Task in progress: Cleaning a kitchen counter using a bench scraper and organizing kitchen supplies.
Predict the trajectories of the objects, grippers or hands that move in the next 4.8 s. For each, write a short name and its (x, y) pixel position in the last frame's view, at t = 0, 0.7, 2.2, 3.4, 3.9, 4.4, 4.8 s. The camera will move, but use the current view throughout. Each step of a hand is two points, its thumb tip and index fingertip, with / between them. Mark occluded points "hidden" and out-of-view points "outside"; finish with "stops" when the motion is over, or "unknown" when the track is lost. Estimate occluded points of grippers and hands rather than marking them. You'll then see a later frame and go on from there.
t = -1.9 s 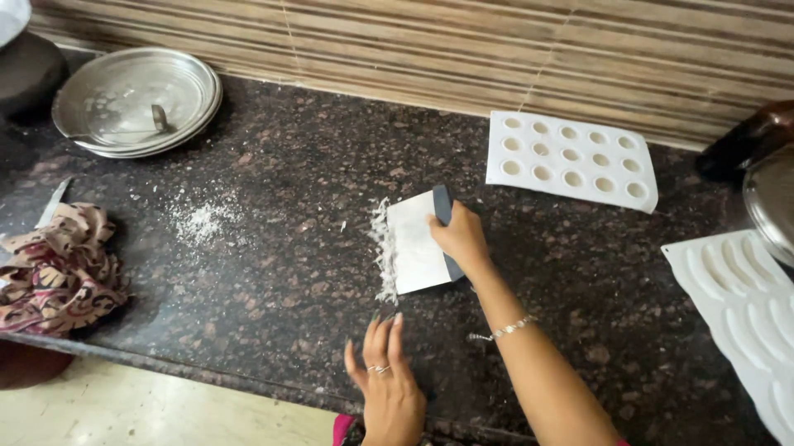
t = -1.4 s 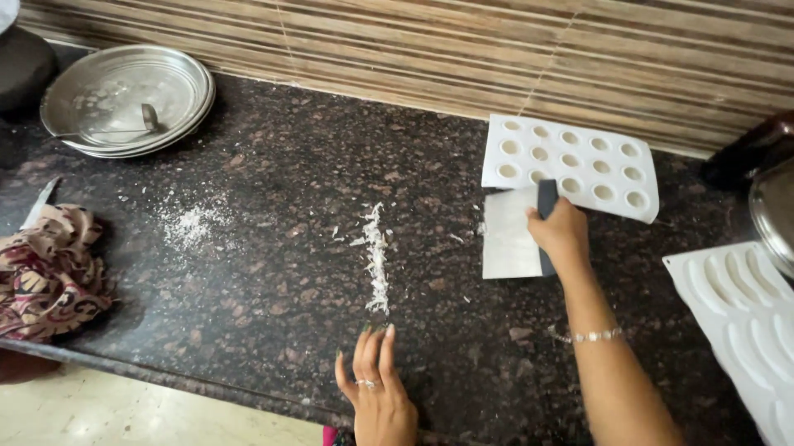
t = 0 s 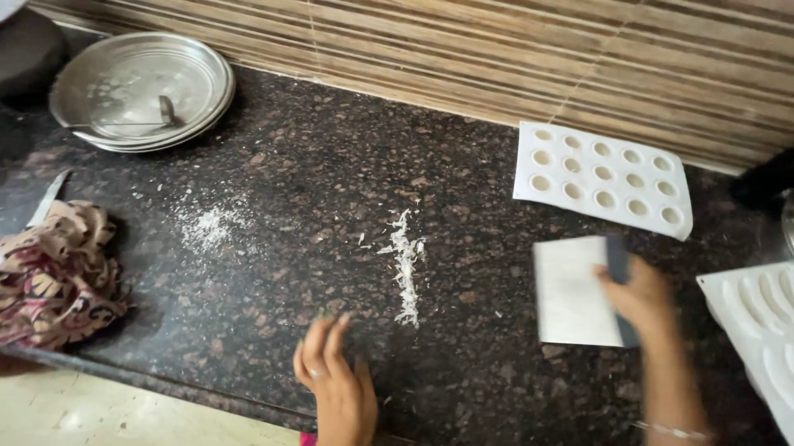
steel bench scraper with grey handle: (583, 291) (415, 335) (398, 349) (299, 326) (229, 257) (264, 260) (295, 295)
left hand: (355, 363)/(343, 320) (195, 299)/(187, 252) (144, 292)/(134, 257) (131, 287)/(125, 260) (84, 286)/(112, 259) (182, 324)/(182, 270) (262, 299)/(273, 247)
right hand: (595, 268)/(609, 264) (432, 317)/(449, 321) (405, 327)/(429, 327) (313, 308)/(336, 314) (253, 245)/(280, 243) (268, 247)/(296, 242) (310, 275)/(333, 263)

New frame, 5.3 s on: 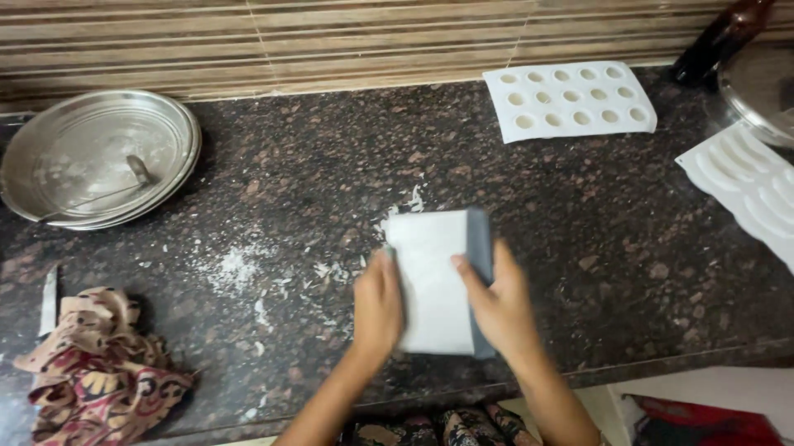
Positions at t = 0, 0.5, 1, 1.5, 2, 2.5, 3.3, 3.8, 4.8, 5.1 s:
steel bench scraper with grey handle: (439, 282) (519, 218) (680, 241) (571, 260) (466, 302) (752, 259) (773, 264) (652, 238) (722, 236) (654, 190)
left hand: (387, 255)/(401, 272) (331, 310)/(314, 281) (336, 285)/(316, 260) (395, 253)/(381, 225) (375, 262)/(362, 237) (381, 266)/(369, 242) (426, 260)/(413, 242) (427, 257)/(411, 239) (350, 293)/(330, 287) (311, 322)/(299, 312)
right hand: (451, 261)/(457, 240) (525, 200)/(534, 187) (680, 219)/(699, 210) (591, 235)/(594, 226) (479, 277)/(486, 271) (768, 239)/outside (792, 244)/outside (677, 218)/(679, 220) (744, 219)/(769, 235) (670, 172)/(695, 178)

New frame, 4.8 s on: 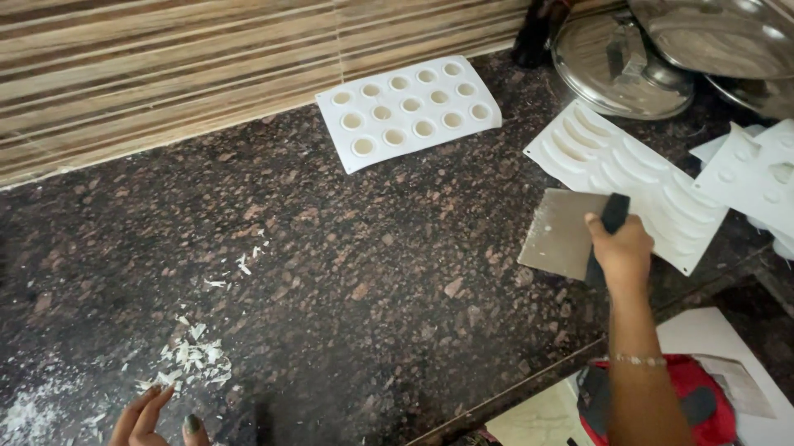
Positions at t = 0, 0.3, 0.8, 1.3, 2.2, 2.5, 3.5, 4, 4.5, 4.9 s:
steel bench scraper with grey handle: (573, 235) (504, 200) (285, 265) (282, 256) (189, 222) (302, 211) (295, 171) (290, 189) (242, 212) (209, 226)
left hand: (185, 402)/(164, 397) (163, 435)/(149, 423) outside (76, 441)/(36, 407) (152, 291)/(157, 229) (291, 243)/(283, 209) (279, 198)/(286, 189) (276, 212)/(273, 193) (239, 251)/(220, 222) (208, 261)/(184, 237)
right hand: (587, 217)/(612, 227) (512, 181)/(538, 181) (286, 235)/(309, 223) (282, 220)/(309, 206) (244, 256)/(242, 252) (320, 237)/(299, 219) (302, 187)/(302, 179) (299, 203)/(296, 192) (258, 226)/(232, 215) (229, 243)/(208, 233)

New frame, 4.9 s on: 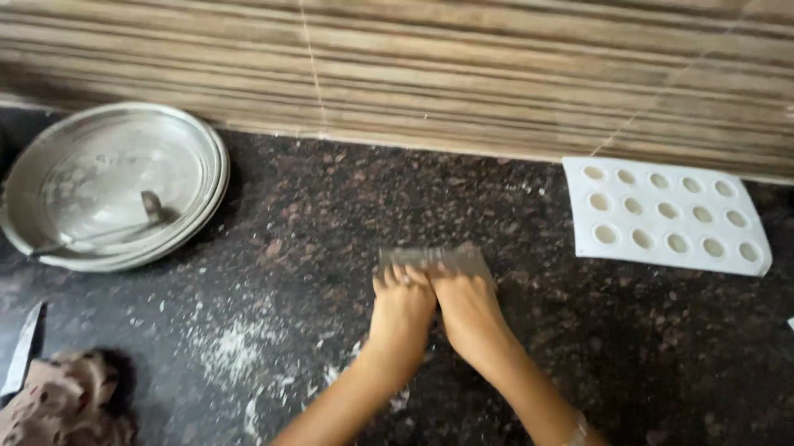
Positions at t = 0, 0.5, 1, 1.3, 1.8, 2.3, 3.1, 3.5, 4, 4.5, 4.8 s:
steel bench scraper with grey handle: (434, 265) (390, 254) (357, 256) (391, 227) (444, 167) (391, 183) (328, 233) (286, 163) (276, 240) (282, 271) (282, 259)
left hand: (416, 295)/(406, 264) (365, 290)/(365, 251) (321, 297)/(340, 258) (359, 259)/(374, 222) (413, 189)/(426, 175) (349, 210)/(370, 179) (291, 262)/(305, 241) (264, 186)/(271, 182) (244, 275)/(256, 252) (252, 304)/(260, 279) (251, 294)/(261, 287)
right hand: (451, 293)/(431, 272) (401, 280)/(377, 256) (358, 276)/(342, 260) (421, 240)/(399, 240) (467, 183)/(443, 169) (420, 197)/(392, 183) (363, 242)/(342, 232) (303, 167)/(290, 158) (303, 246)/(291, 242) (302, 276)/(290, 269) (299, 267)/(298, 271)

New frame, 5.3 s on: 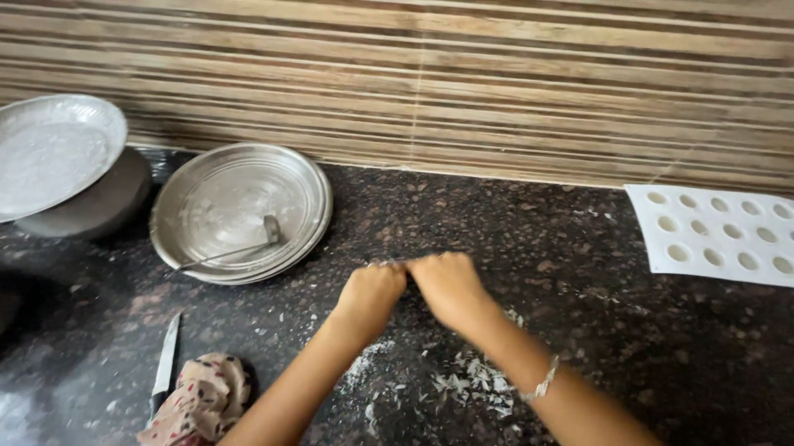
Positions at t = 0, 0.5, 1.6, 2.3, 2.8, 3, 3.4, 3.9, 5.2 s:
steel bench scraper with grey handle: (403, 266) (555, 216) (636, 293) (517, 353) (582, 289) (517, 357) (453, 378) (515, 410) (626, 415)
left hand: (382, 299)/(392, 286) (515, 243)/(529, 224) (592, 298)/(603, 290) (464, 323)/(513, 310) outside/(391, 390) outside/(341, 418) outside/(291, 444) outside outside
right hand: (420, 272)/(415, 273) (587, 237)/(558, 214) (673, 324)/(652, 307) (555, 375)/(549, 376) (588, 320)/(584, 326) (506, 370)/(511, 357) (487, 427)/(490, 412) outside (671, 441)/(667, 436)

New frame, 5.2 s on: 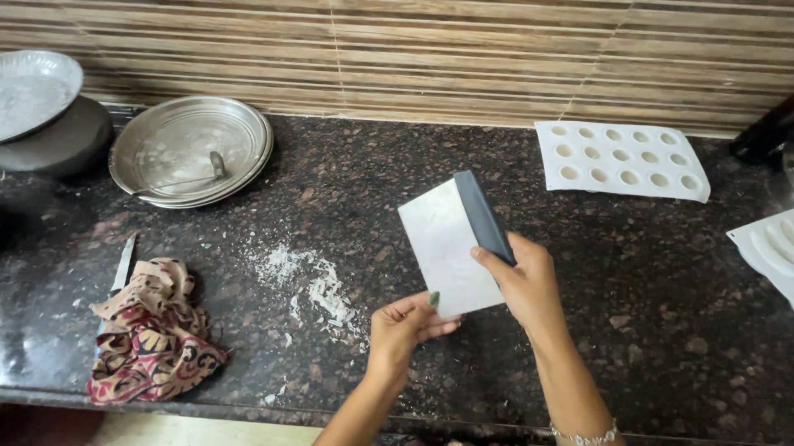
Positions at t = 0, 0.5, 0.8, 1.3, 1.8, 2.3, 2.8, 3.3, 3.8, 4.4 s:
steel bench scraper with grey handle: (455, 245) (605, 289) (518, 303) (601, 263) (508, 238) (427, 234) (520, 195) (487, 246) (516, 342) (480, 335)
left hand: (424, 293)/(436, 290) (402, 285)/(397, 282) (381, 287)/(378, 289) (341, 294)/(343, 278) (330, 302)/(324, 275) (323, 322)/(306, 283) (319, 326)/(302, 287) (313, 321)/(289, 282) stops
right hand: (473, 249)/(477, 252) (623, 290)/(632, 285) (539, 300)/(546, 300) (605, 259)/(622, 264) (526, 236)/(532, 245) (442, 224)/(454, 228) (533, 188)/(550, 188) (509, 240)/(506, 238) (535, 344)/(538, 349) (499, 336)/(503, 339)

